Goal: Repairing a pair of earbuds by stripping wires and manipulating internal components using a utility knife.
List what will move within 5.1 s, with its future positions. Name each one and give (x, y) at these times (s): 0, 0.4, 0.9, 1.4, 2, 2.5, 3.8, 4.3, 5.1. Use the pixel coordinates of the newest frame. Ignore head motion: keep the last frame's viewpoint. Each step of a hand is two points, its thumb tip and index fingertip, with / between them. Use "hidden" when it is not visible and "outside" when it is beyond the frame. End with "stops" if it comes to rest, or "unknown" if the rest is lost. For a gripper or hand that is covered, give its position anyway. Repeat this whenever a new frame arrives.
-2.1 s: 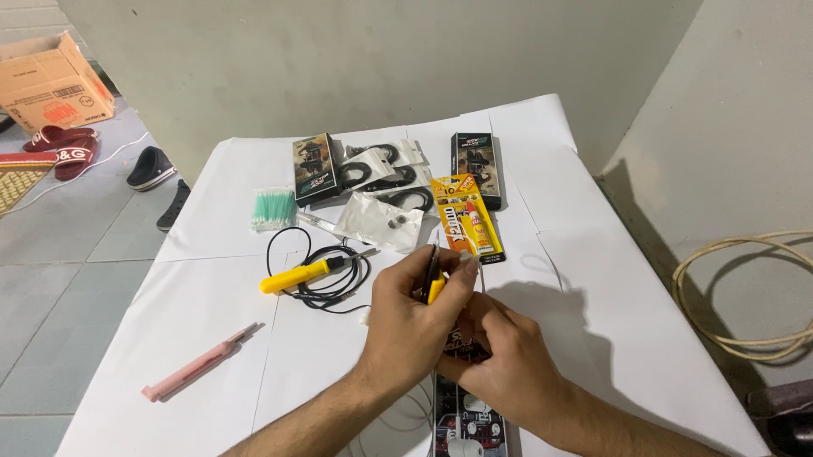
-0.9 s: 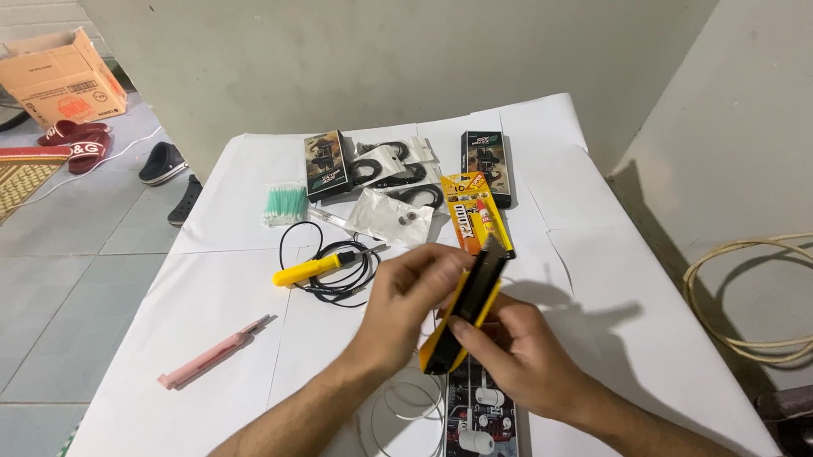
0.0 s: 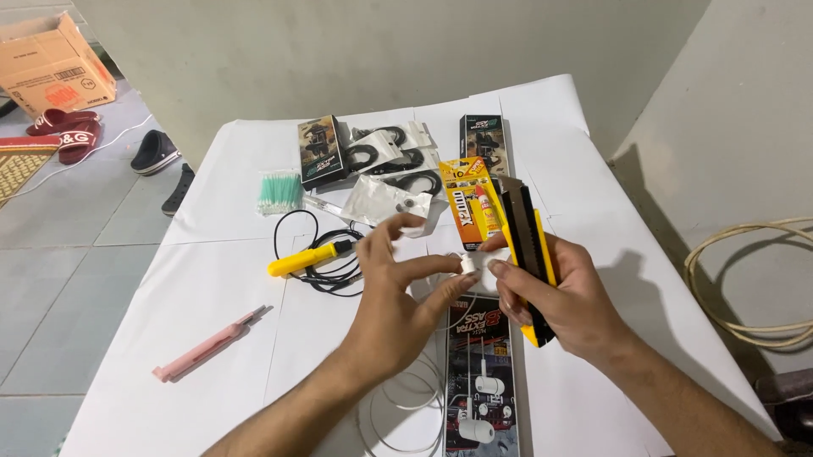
yellow and black utility knife: (527, 260) (516, 279) (510, 302) (506, 303) (505, 299) (510, 306) (510, 317) stops
white wired earbuds: (467, 264) (455, 264) (458, 278) (451, 271) stops
left hand: (471, 287)/(467, 274) (458, 288)/(459, 291) (461, 294)/(457, 295) (456, 287)/(451, 286) (441, 279)/(448, 267) (431, 284)/(443, 256) (432, 288)/(439, 255) (435, 285)/(441, 261) (434, 289)/(446, 262)
right hand: (499, 271)/(486, 251) (494, 295)/(493, 297) (492, 314)/(480, 294) (490, 314)/(480, 295) (490, 313)/(487, 300) (488, 315)/(484, 321) (483, 314)/(481, 330) (484, 311)/(473, 317) (487, 314)/(479, 321)

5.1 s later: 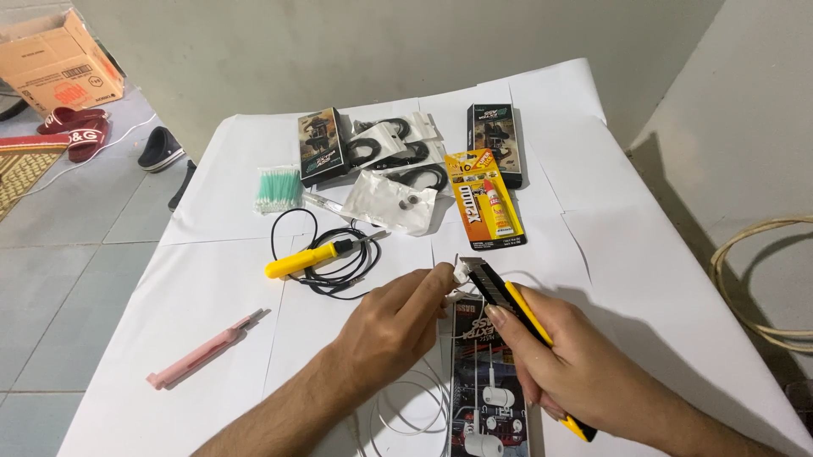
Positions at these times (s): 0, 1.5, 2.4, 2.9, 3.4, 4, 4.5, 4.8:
yellow and black utility knife: (523, 322) (527, 324) (540, 330) (542, 288) (537, 292) (547, 298) stops
white wired earbuds: (460, 272) (459, 271) (465, 279) (483, 287) (486, 307) (487, 311) (489, 316) (491, 318)
left hand: (439, 297)/(451, 268) (446, 295)/(447, 265) (440, 299)/(452, 273) (476, 307)/(490, 302) (488, 334)/(498, 320) (489, 338)/(501, 329) (490, 343)/(506, 326) (492, 341)/(496, 310)
right hand: (497, 324)/(488, 331) (500, 320)/(499, 336) (512, 325)/(514, 340) (504, 302)/(495, 276) (511, 317)/(499, 303) (512, 319)/(503, 312) stops

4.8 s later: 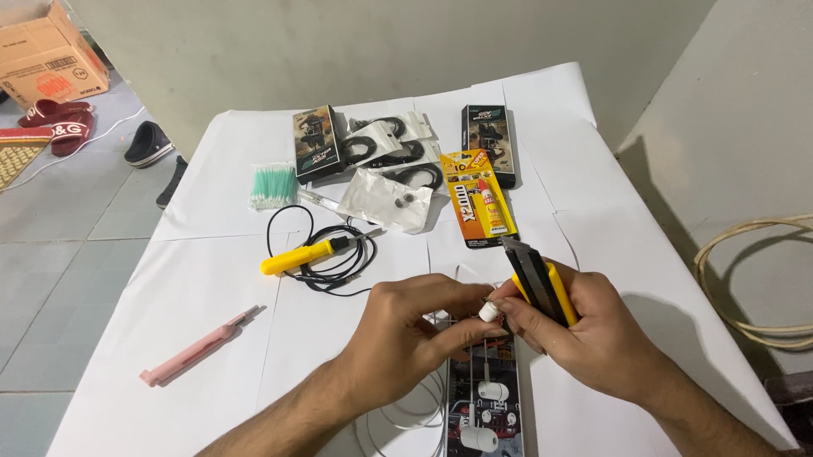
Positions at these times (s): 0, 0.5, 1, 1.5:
yellow and black utility knife: (542, 293) (540, 286) (533, 311) (530, 309)
white wired earbuds: (488, 311) (483, 299) (458, 273) (455, 271)
left hand: (489, 333)/(494, 302) (489, 324)/(491, 313) (461, 299)/(465, 282) (459, 297)/(462, 278)
right hand: (506, 313)/(498, 305) (507, 308)/(500, 292) (512, 323)/(497, 280) (512, 319)/(497, 276)

